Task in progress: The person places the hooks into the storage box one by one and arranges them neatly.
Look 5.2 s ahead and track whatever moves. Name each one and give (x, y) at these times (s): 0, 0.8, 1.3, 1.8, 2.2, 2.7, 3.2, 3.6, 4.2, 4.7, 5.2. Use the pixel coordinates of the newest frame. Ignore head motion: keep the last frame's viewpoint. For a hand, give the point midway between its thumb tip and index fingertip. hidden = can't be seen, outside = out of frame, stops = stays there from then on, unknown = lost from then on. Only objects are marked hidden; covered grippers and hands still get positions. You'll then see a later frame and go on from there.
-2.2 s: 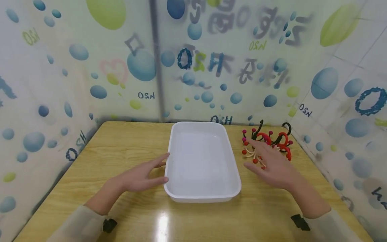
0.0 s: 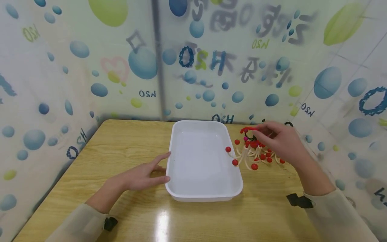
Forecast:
red and cream multi-prong hook: (245, 151) (201, 143) (190, 139) stops
right hand: (250, 134) (202, 126) (190, 123) (189, 121) (191, 121) (221, 120) (265, 132) (271, 139) (265, 140) (267, 137) (270, 136)

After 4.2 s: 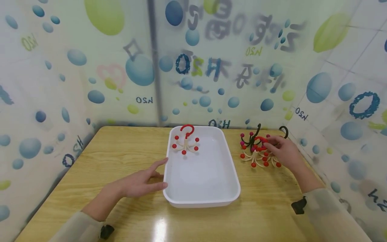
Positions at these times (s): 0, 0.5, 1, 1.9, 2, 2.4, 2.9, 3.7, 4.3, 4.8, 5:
red and cream multi-prong hook: (255, 153) (258, 154) (260, 154) (230, 144) (226, 143) (214, 137) (206, 139) stops
right hand: (261, 143) (263, 141) (266, 139) (237, 127) (232, 125) (218, 121) (210, 126) (210, 128) (213, 127) (233, 129) (243, 131)

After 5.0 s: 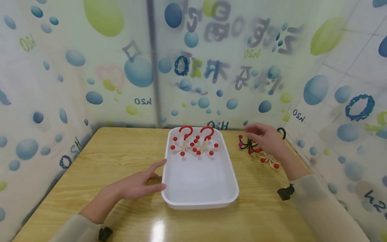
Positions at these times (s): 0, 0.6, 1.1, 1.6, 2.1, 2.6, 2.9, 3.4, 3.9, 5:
red and cream multi-prong hook: (269, 157) (269, 157) (271, 154) (271, 152) (271, 151) (264, 151) (250, 149) (227, 149) (200, 150) (187, 157)
right hand: (242, 132) (276, 144) (280, 142) (277, 143) (277, 139) (269, 137) (258, 134) (229, 133) (205, 137) (190, 145)

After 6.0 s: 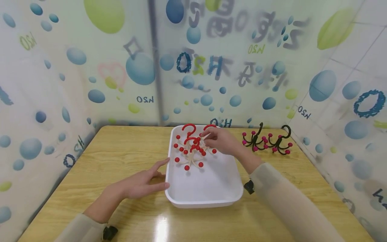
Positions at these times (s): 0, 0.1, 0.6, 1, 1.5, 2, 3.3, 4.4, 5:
black hook with pink tips: (279, 142) (279, 142) (279, 142) (279, 142) (279, 142) (279, 142) (283, 140) (264, 148) (226, 146)
right hand: (199, 141) (205, 140) (229, 140) (248, 145) (276, 145) (290, 137) (290, 129) (272, 132) (231, 130)

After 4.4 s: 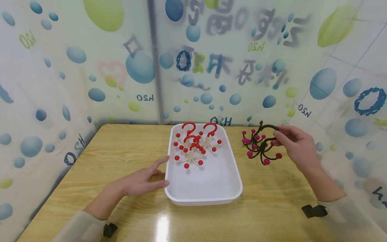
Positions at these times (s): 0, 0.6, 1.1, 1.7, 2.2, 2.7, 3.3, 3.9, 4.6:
black hook with pink tips: (263, 146) (225, 144) (212, 148) (212, 152) stops
right hand: (272, 131) (230, 129) (215, 133) (215, 140) (217, 141) (219, 140) (238, 143) (259, 138) (258, 123)

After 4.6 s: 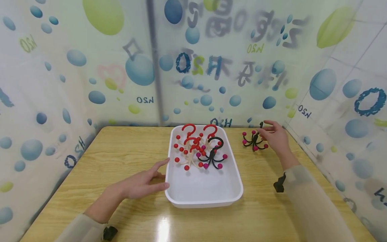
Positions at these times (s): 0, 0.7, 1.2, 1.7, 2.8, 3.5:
black hook with pink tips: (255, 138) (255, 139) (256, 147) (254, 155) (201, 168) (200, 170)
right hand: (258, 124) (260, 127) (263, 133) (264, 139) (206, 153) (204, 154)

